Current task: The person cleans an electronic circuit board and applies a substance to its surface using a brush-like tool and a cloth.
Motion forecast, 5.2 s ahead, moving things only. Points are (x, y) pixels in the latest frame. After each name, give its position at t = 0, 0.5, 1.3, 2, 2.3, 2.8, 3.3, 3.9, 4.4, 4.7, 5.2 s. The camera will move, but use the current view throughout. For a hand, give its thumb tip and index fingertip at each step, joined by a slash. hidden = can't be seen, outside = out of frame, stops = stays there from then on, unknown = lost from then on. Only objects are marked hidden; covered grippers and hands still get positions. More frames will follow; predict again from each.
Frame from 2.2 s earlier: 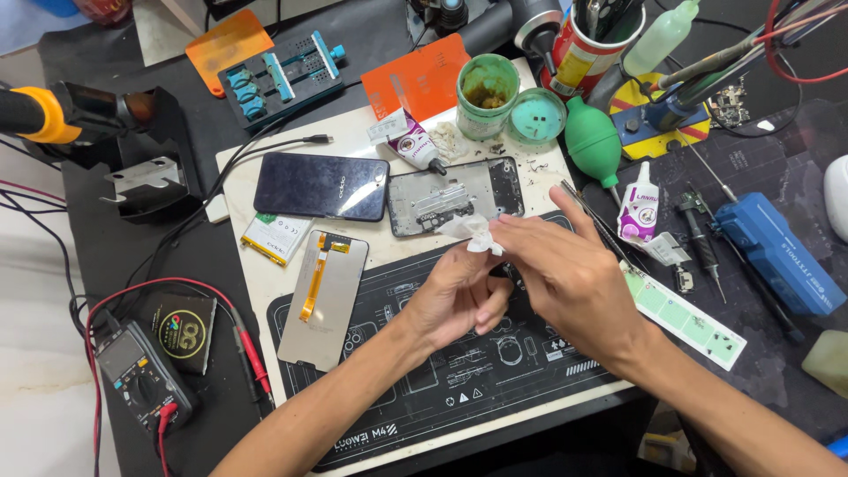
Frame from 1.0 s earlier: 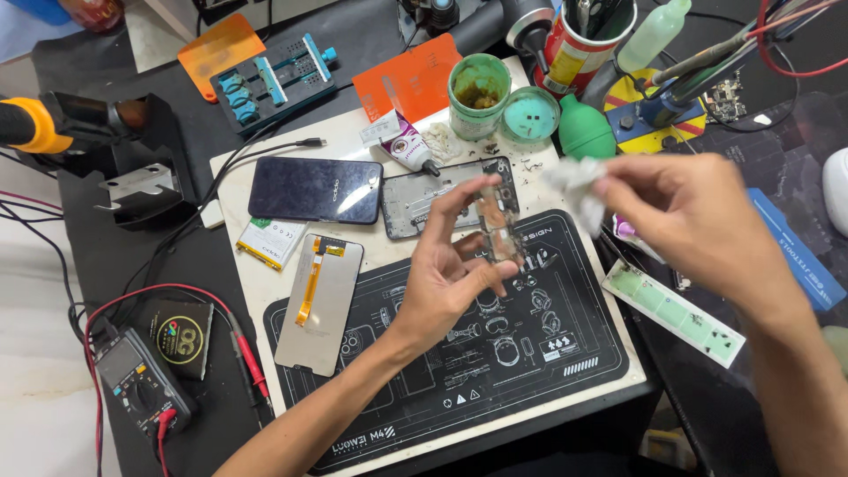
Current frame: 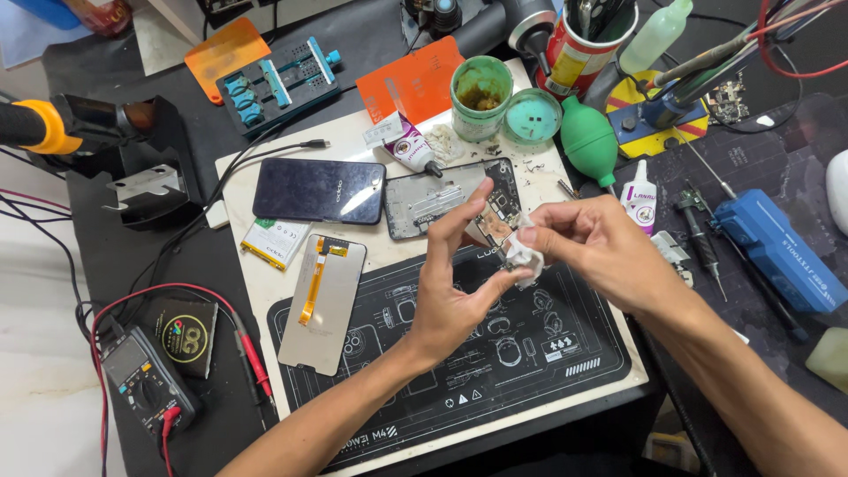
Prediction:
small phone circuit board: (497, 228) (507, 246) (487, 222) (500, 227) (501, 232) (483, 227) (476, 219) (498, 271) (512, 338) (514, 342) (515, 334)
crumpled white tissue: (525, 254) (544, 251) (536, 206) (534, 246) (538, 251) (520, 219) (541, 217) (561, 231) (561, 273) (564, 288) (524, 313)
left hand: (527, 281)/(481, 201) (514, 276)/(512, 218) (480, 250)/(474, 194) (505, 259)/(491, 205) (505, 264)/(486, 208) (495, 252)/(465, 201) (476, 243)/(453, 190) (495, 302)/(481, 243) (495, 380)/(494, 296) (500, 384)/(498, 299) (512, 367)/(509, 294)
right hand: (524, 238)/(519, 251) (538, 233)/(524, 236) (555, 185)/(527, 192) (542, 215)/(520, 220) (546, 217)/(516, 222) (538, 217)/(524, 241) (566, 221)/(557, 229) (592, 246)/(599, 244) (583, 276)/(576, 251) (594, 278)/(570, 257) (539, 316)/(531, 304)

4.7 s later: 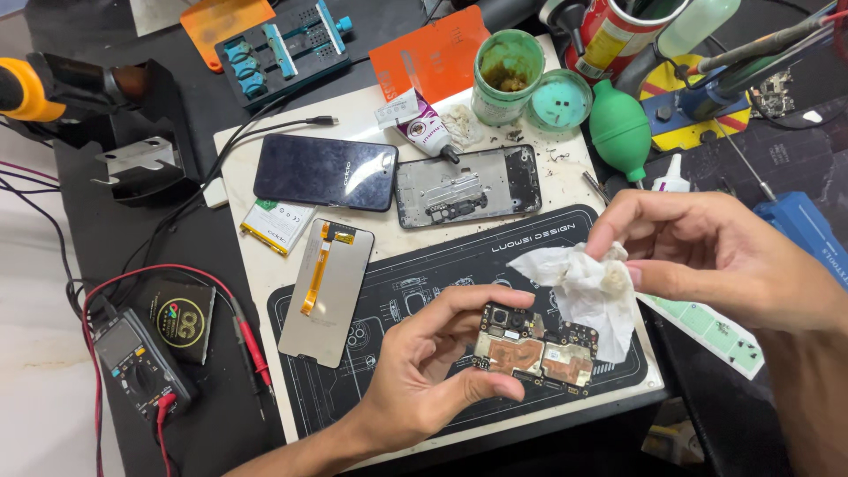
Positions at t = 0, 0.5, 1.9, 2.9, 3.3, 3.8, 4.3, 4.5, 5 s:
small phone circuit board: (535, 350) (537, 341) (524, 306) (527, 309) (531, 324) (537, 348) (532, 342) (529, 340) (499, 288)
crumpled white tissue: (590, 291) (543, 316) (537, 251) (521, 285) (542, 283) (575, 247) (580, 244) (580, 240) (552, 263)
left hand: (519, 394)/(519, 301) (532, 376)/(534, 298) (516, 347)/(516, 272) (513, 335)/(516, 266) (513, 359)/(514, 283) (494, 374)/(514, 309) (506, 380)/(507, 297) (507, 385)/(505, 294) (494, 332)/(481, 256)
right hand: (625, 283)/(598, 259) (561, 321)/(553, 306) (572, 252)/(555, 256) (536, 291)/(530, 296) (562, 280)/(541, 291) (603, 240)/(589, 249) (610, 232)/(593, 242) (614, 229)/(598, 238) (581, 264)/(568, 273)

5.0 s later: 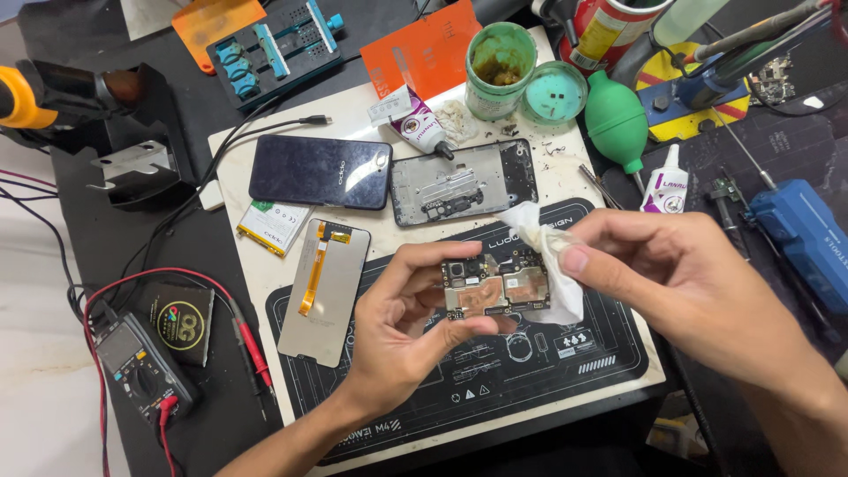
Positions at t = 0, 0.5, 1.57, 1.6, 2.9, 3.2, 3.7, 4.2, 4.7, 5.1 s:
small phone circuit board: (496, 285) (504, 302) (642, 362) (649, 367) (814, 457) (797, 443) (790, 431) (780, 434) stops
crumpled white tissue: (551, 258) (610, 242) (533, 246) stops
left hand: (490, 330)/(477, 252) (490, 342)/(489, 265) (626, 386)/(639, 323) (635, 391)/(648, 328) (786, 476)/(835, 422) outside/(816, 426) (769, 467)/(813, 422) (766, 467)/(802, 421) stops
right hand: (579, 260)/(565, 269) (636, 206)/(612, 229) outside outside outside outside outside outside outside outside

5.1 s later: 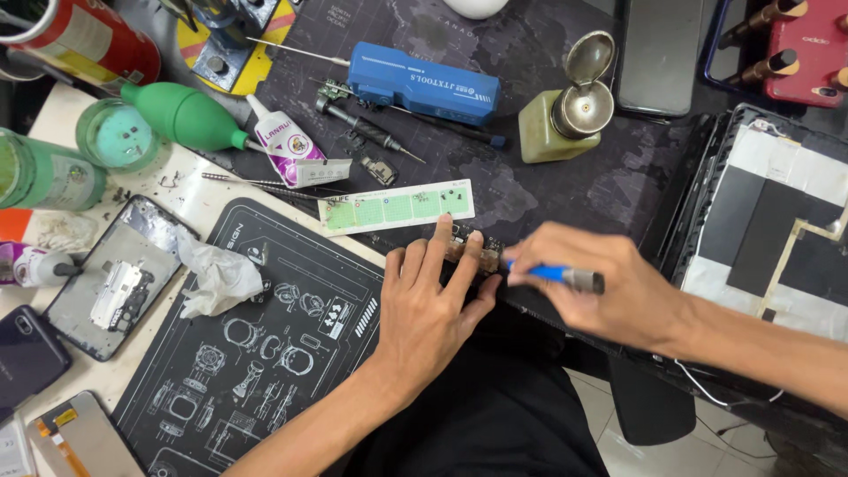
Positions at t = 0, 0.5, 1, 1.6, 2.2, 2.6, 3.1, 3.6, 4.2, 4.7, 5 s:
blue-handled brush: (553, 274) (550, 273) (550, 260) (549, 261) (560, 250) (563, 268) (550, 289) (567, 247) (692, 53) (684, 53) (677, 58)
right hand: (528, 281)/(521, 269) (528, 282)/(524, 268) (528, 273)/(520, 258) (519, 282)/(510, 269) (529, 270)/(521, 256) (528, 276)/(522, 262) (528, 289)/(518, 279) (546, 269)/(534, 255) (620, 104)/(646, 71) (618, 102)/(642, 67) (612, 105)/(636, 73)

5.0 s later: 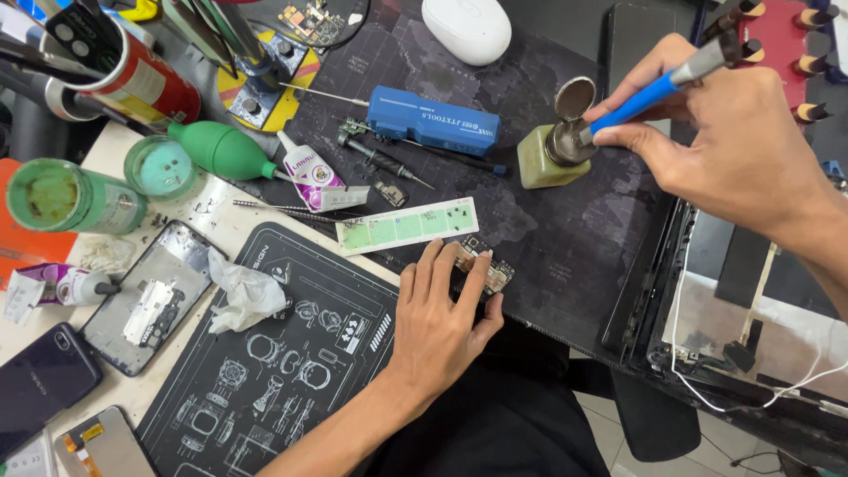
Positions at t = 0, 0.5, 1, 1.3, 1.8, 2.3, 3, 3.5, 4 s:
blue-handled brush: (652, 93) (668, 97) (569, 276) (564, 291) (561, 298) (562, 282) (561, 299) (558, 281) (556, 295)
right hand: (600, 133)/(619, 106) (613, 136)/(632, 108) (534, 293)/(532, 275) (532, 297)/(528, 284) stops

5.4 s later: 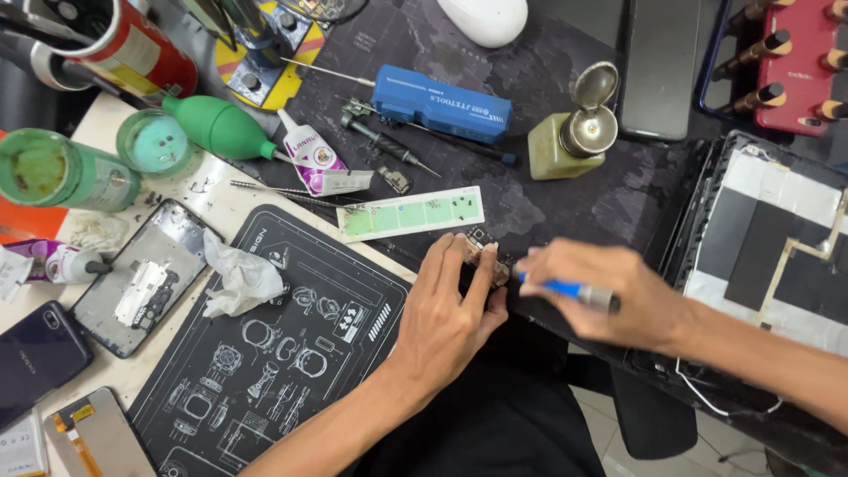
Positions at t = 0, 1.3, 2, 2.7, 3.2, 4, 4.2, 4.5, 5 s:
small phone circuit board: (484, 257) (493, 260) (474, 246) (494, 273) (451, 258) (16, 380) (17, 374) (29, 376) (30, 370)
crumpled white tissue: (241, 277) (241, 277) (241, 277) (241, 277) (241, 277) (235, 254) (195, 254) (192, 287) (198, 282)
blue-handled brush: (567, 289) (610, 242) (548, 208) (543, 210) hidden hidden hidden (306, 351) (306, 351)
left hand: (494, 294)/(489, 244) (499, 294)/(479, 260) (482, 296)/(429, 300) (434, 258)/(511, 261) (381, 253)/(468, 250) (87, 387)/outside (99, 382)/(13, 414) (105, 382)/(31, 414) (115, 376)/(36, 402)
right hand: (537, 298)/(535, 282) (586, 259)/(587, 225) (570, 240)/(573, 194) (560, 250)/(569, 206) (501, 245)/(467, 197) (176, 302)/(173, 289) (112, 314)/(118, 303) (78, 352)/(69, 333) (87, 340)/(78, 327)

